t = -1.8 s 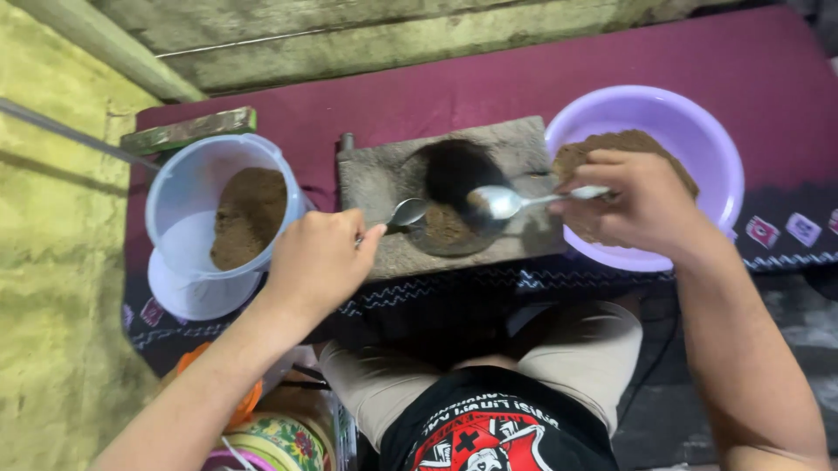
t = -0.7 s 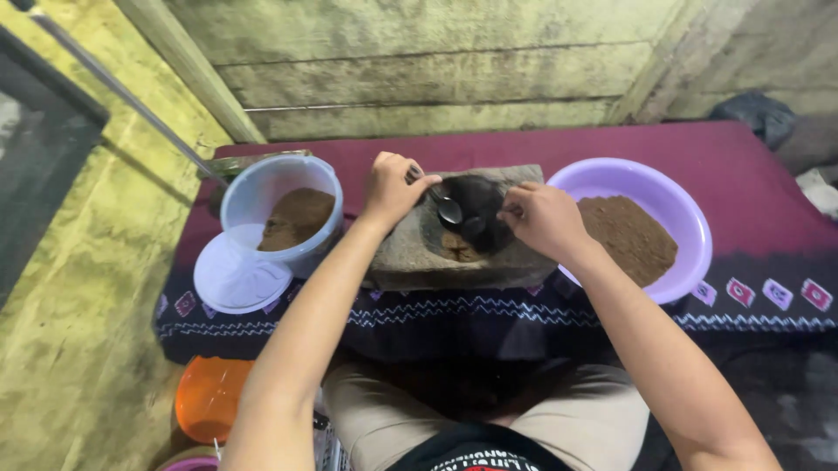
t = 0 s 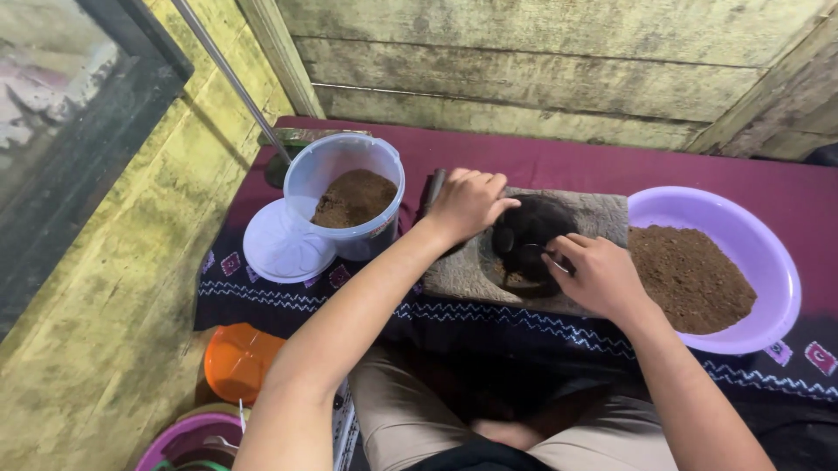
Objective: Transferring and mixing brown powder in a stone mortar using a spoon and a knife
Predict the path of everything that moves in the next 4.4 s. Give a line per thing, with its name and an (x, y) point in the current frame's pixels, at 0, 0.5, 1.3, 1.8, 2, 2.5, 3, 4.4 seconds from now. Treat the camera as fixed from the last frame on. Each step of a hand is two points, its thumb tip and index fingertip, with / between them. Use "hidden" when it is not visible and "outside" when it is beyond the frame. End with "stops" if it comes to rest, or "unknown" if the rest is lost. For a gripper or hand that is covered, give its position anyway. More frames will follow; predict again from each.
silver metal spoon: (545, 251) (554, 237) (515, 246) (534, 240) (534, 263) (536, 259) (542, 252) (540, 269)
left hand: (514, 204)/(495, 194) (524, 193)/(503, 184) (520, 182)/(502, 185) (519, 180)/(503, 183) (519, 181)/(505, 183) (517, 180)/(503, 183) (519, 190)/(501, 189) (520, 192)/(501, 192)
right hand: (550, 268)/(554, 255) (560, 245)/(558, 238) (533, 270)/(522, 256) (563, 265)/(547, 254) (571, 289)/(552, 276) (564, 279)/(548, 263) (569, 268)/(559, 262) (573, 282)/(582, 286)

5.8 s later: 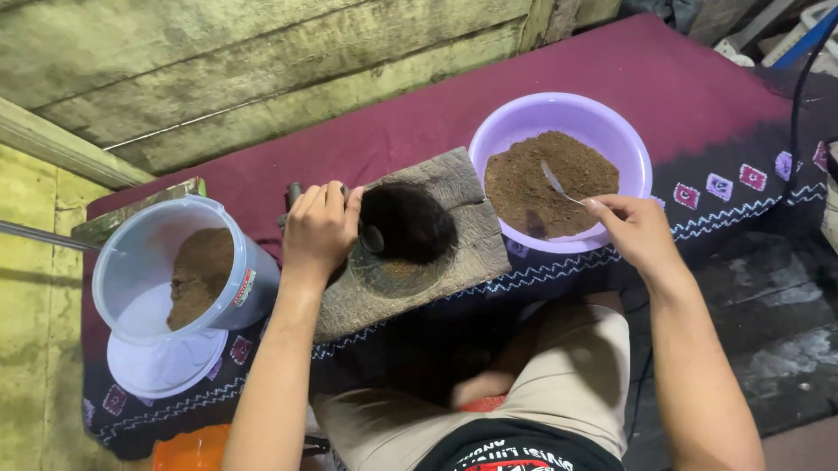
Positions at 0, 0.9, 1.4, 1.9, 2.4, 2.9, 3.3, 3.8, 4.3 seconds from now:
silver metal spoon: (566, 195) (391, 244) (389, 264) (406, 259) (410, 253) (407, 232) (416, 249) (419, 258) (417, 268)
dark-handled metal spoon: (364, 230) (361, 246) (356, 248) (358, 249) (357, 250) (355, 254) (353, 261) (353, 258) (354, 252)
right hand: (593, 207)/(587, 208) (423, 246)/(412, 244) (416, 268)/(408, 269) (432, 257)/(429, 259) (434, 254)/(423, 249) (445, 238)/(428, 232) (444, 247)/(443, 245) (445, 255)/(446, 250) (441, 266)/(443, 260)

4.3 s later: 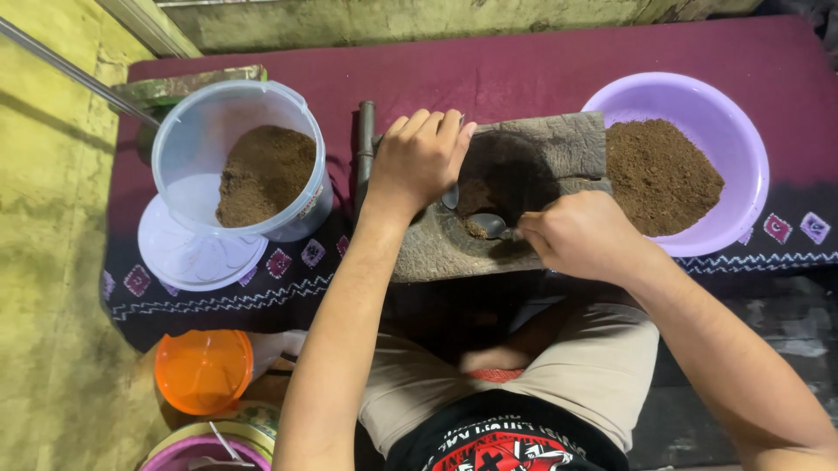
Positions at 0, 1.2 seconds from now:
silver metal spoon: (504, 229) (664, 212)
dark-handled metal spoon: (450, 192) (470, 179)
right hand: (536, 235)/(535, 228) (692, 229)/(675, 229)

